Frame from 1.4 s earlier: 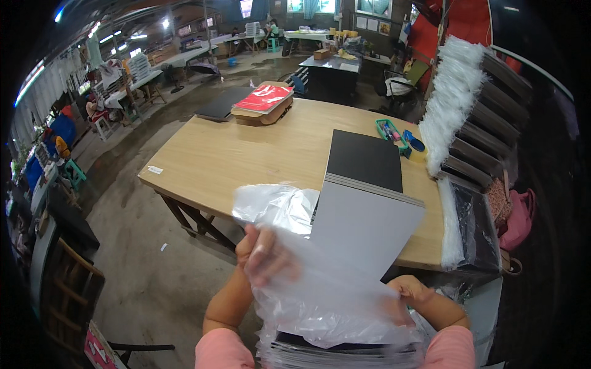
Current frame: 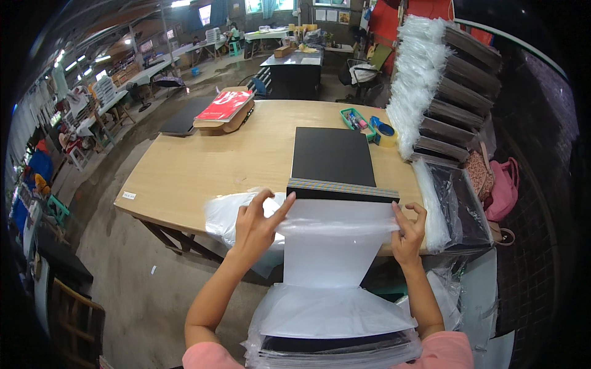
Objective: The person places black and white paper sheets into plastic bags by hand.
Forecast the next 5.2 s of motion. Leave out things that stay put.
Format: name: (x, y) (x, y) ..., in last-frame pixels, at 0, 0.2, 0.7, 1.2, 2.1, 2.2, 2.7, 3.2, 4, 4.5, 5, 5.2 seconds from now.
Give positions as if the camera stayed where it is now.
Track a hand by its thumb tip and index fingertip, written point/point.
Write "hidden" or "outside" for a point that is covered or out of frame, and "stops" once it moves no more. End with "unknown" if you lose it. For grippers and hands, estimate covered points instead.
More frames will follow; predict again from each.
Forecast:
clear plastic bag: (337, 221) (337, 247) (335, 273) (345, 312) (326, 319) stops
clear plastic bag: hidden hidden hidden (252, 223) (243, 222) (244, 222) (248, 218) (318, 268) (326, 268) (340, 236) (342, 263) (344, 271)
black and white paper sheet: (334, 242) (328, 260) (334, 276) (345, 314) (327, 321) stops
black and white paper sheet: hidden (328, 231) (328, 231) (328, 231) (328, 231) (328, 231) (328, 231) (328, 231) (328, 231) (333, 247) (337, 270) (340, 276)
left hand: (271, 218)/(293, 199) (274, 242)/(286, 234) (274, 257)/(275, 263) (266, 272)/(261, 271) (213, 184)/(211, 179) (218, 185)/(215, 178) (244, 218)/(251, 230) (251, 272)/(266, 278) (234, 233)/(261, 253) (284, 236)/(291, 223) (292, 246)/(297, 253) (284, 257)/(289, 260)
right hand: (401, 227)/(397, 204) (406, 228)/(404, 227) (398, 264)/(389, 266) (364, 289)/(367, 290) (226, 184)/(227, 182) (229, 178)/(229, 177) (232, 181)/(233, 177) (368, 246)/(355, 254) (424, 287)/(406, 293) (407, 228)/(403, 212) (412, 257)/(407, 256) (400, 264)/(391, 269)

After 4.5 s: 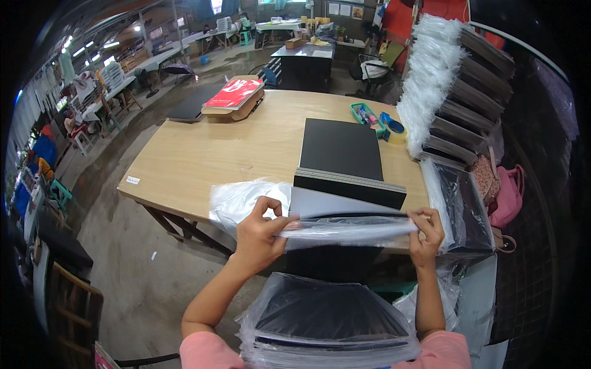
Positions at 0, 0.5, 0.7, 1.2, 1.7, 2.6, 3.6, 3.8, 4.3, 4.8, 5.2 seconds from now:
clear plastic bag: (346, 231) (347, 258) (347, 266) (329, 307) (331, 308) (331, 308) (331, 308) (331, 308) (331, 308) hidden hidden
clear plastic bag: hidden hidden hidden (249, 212) (256, 212) (245, 207) (346, 248) (351, 210) (342, 249) (333, 305) (321, 306)
black and white paper sheet: (340, 242) (341, 266) (344, 271) (333, 309) (333, 310) (333, 310) (333, 310) (333, 310) (333, 310) hidden hidden
black and white paper sheet: hidden (336, 229) (336, 229) (336, 229) (336, 229) (336, 229) (336, 229) (338, 237) (336, 256) (336, 306) (324, 307)
left hand: (289, 228)/(297, 214) (297, 237)/(301, 245) (288, 249)/(293, 252) (248, 260)/(247, 261) (228, 183)/(224, 180) (229, 193)/(248, 198) (280, 231)/(283, 228) (290, 206)/(301, 184) (277, 239)/(281, 240) (246, 253)/(240, 249) (224, 223)/(231, 210)
right hand: (414, 226)/(411, 210) (418, 256)/(412, 255) (404, 262)/(395, 267) (363, 291)/(362, 288) (334, 276)/(334, 264) (243, 169)/(244, 171) (413, 254)/(413, 249) (416, 204)/(412, 200) (395, 252)/(389, 253) (360, 283)/(362, 286) (344, 285)/(347, 274)

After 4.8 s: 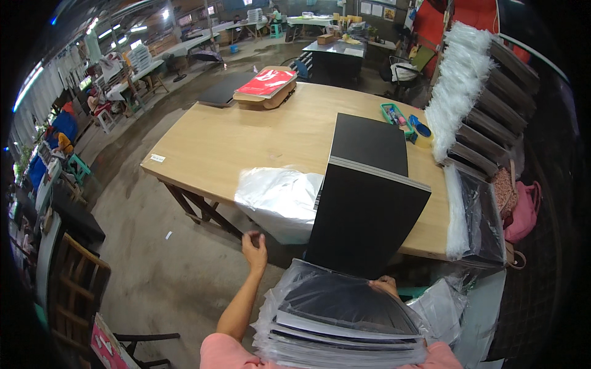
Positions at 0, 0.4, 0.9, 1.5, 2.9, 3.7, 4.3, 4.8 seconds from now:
clear plastic bag: (279, 198) (279, 199) (279, 208) (274, 202) (368, 207) (360, 252) (333, 289) (341, 290)
black and white paper sheet: (362, 224) (362, 224) (362, 224) (362, 224) (360, 226) (359, 251) (340, 290) (347, 291)
left hand: (265, 239)/(260, 234) (248, 207)/(255, 194) (249, 161)/(245, 165) (259, 163)/(253, 147) (315, 188)/(320, 166) (291, 245)/(292, 248) (243, 205)/(237, 206) (252, 194)/(244, 193)
right hand: (372, 280)/(374, 284) (362, 277)/(365, 267) (263, 169)/(263, 165) (275, 149)/(275, 148) (424, 205)/(423, 199) (403, 260)/(396, 255) (376, 286)/(375, 281) (377, 281)/(381, 279)

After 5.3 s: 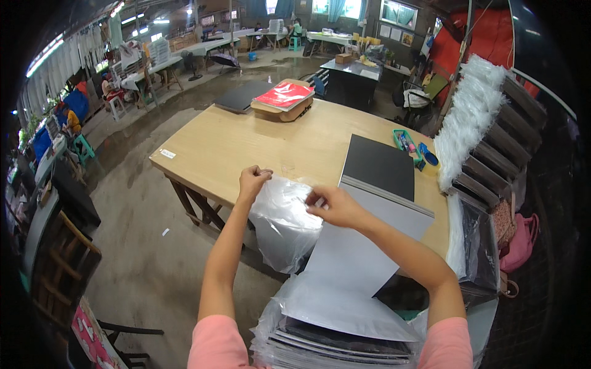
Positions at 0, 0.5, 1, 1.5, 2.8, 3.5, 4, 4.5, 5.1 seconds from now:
clear plastic bag: (284, 221) (292, 221) (293, 216) (330, 287) (371, 251) (362, 260) (354, 271) (359, 313) (358, 294)
black and white paper sheet: (365, 244) (365, 244) (365, 244) (365, 244) (368, 262) (360, 267) (355, 273) (363, 316) (361, 300)
left hand: (270, 171)/(263, 174) (274, 188)/(262, 190) (292, 179)/(282, 165) (267, 267)/(280, 278) (325, 219)/(329, 228) (317, 221)/(321, 225) (307, 245)/(311, 253) (307, 273)/(304, 278) (262, 195)/(261, 188)
right hand: (309, 210)/(309, 202) (286, 186)/(289, 175) (304, 171)/(301, 171) (355, 306)/(353, 311) (423, 266)/(419, 269) (422, 274)/(417, 276) (404, 295)/(399, 293) (379, 304)/(384, 299) (402, 298)/(404, 283)

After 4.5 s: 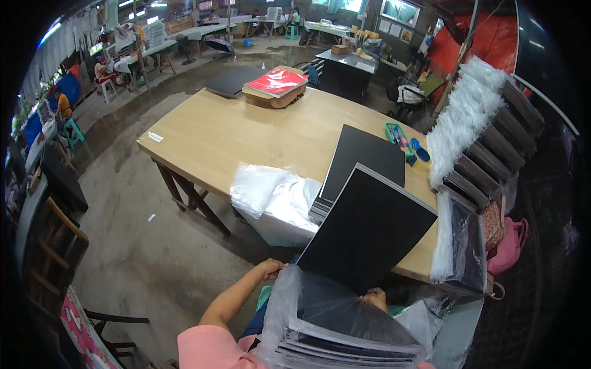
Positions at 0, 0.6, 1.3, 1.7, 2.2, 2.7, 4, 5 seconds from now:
clear plastic bag: (342, 306) (343, 292) (343, 292) (343, 292) (343, 292) (343, 292) hidden hidden
clear plastic bag: (275, 198) (275, 198) (275, 202) (275, 201) (322, 256) (366, 237) (332, 297) (328, 288)
black and white paper sheet: (368, 231) (368, 231) (368, 231) (368, 231) (368, 231) (368, 231) (338, 295) (332, 289)
left hand: (289, 263)/(286, 267) (245, 181)/(244, 174) (255, 157)/(257, 154) (257, 158)/(254, 153) (232, 232)/(245, 250) (322, 212)/(330, 191) (250, 186)/(236, 181) (269, 178)/(256, 160)
right hand: (362, 296)/(367, 292) (386, 292)/(389, 277) (268, 166)/(270, 158) (281, 145)/(282, 142) (409, 279)/(398, 285) (420, 257)/(420, 243) (362, 299)/(366, 299) (278, 177)/(281, 175)

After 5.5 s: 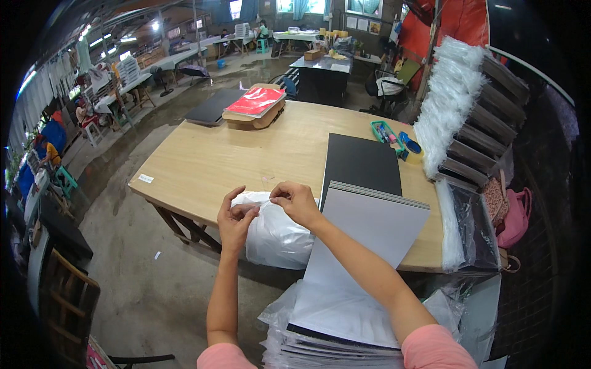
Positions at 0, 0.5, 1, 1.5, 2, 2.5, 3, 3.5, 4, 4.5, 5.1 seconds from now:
clear plastic bag: (277, 231) (280, 227) (377, 276) (372, 253) (389, 262) (337, 319) (366, 296) (354, 325) (366, 321) stops
clear plastic bag: hidden hidden hidden hidden hidden (276, 219) (276, 219) (276, 219) (276, 219) (277, 226) (344, 296)
black and white paper sheet: (362, 242) (362, 242) (362, 242) (362, 242) (368, 270) (333, 319) (355, 297) (346, 329) (354, 324) stops
stack of plastic-bagged sheets: (334, 349) (334, 349) (334, 349) (334, 349) (334, 349) (327, 351) (363, 302) (358, 346) (395, 338) stops
left hand: (259, 209)/(244, 187) (281, 232)/(293, 243) (297, 317)/(304, 308) (305, 237)/(305, 208) (303, 240)/(308, 244) (278, 282)/(280, 275) (291, 285)/(288, 281) (300, 302)/(304, 296) (258, 245)/(264, 237) (246, 199)/(248, 207) (281, 308)/(292, 303)
right hand: (275, 200)/(274, 196) (275, 195)/(274, 190) (442, 272)/(428, 275) (416, 260)/(412, 252) (417, 260)/(414, 261) (369, 302)/(371, 301) (372, 304)/(372, 302) (374, 315)/(371, 309) (378, 290)/(370, 276) (268, 194)/(270, 191) (414, 295)/(404, 302)

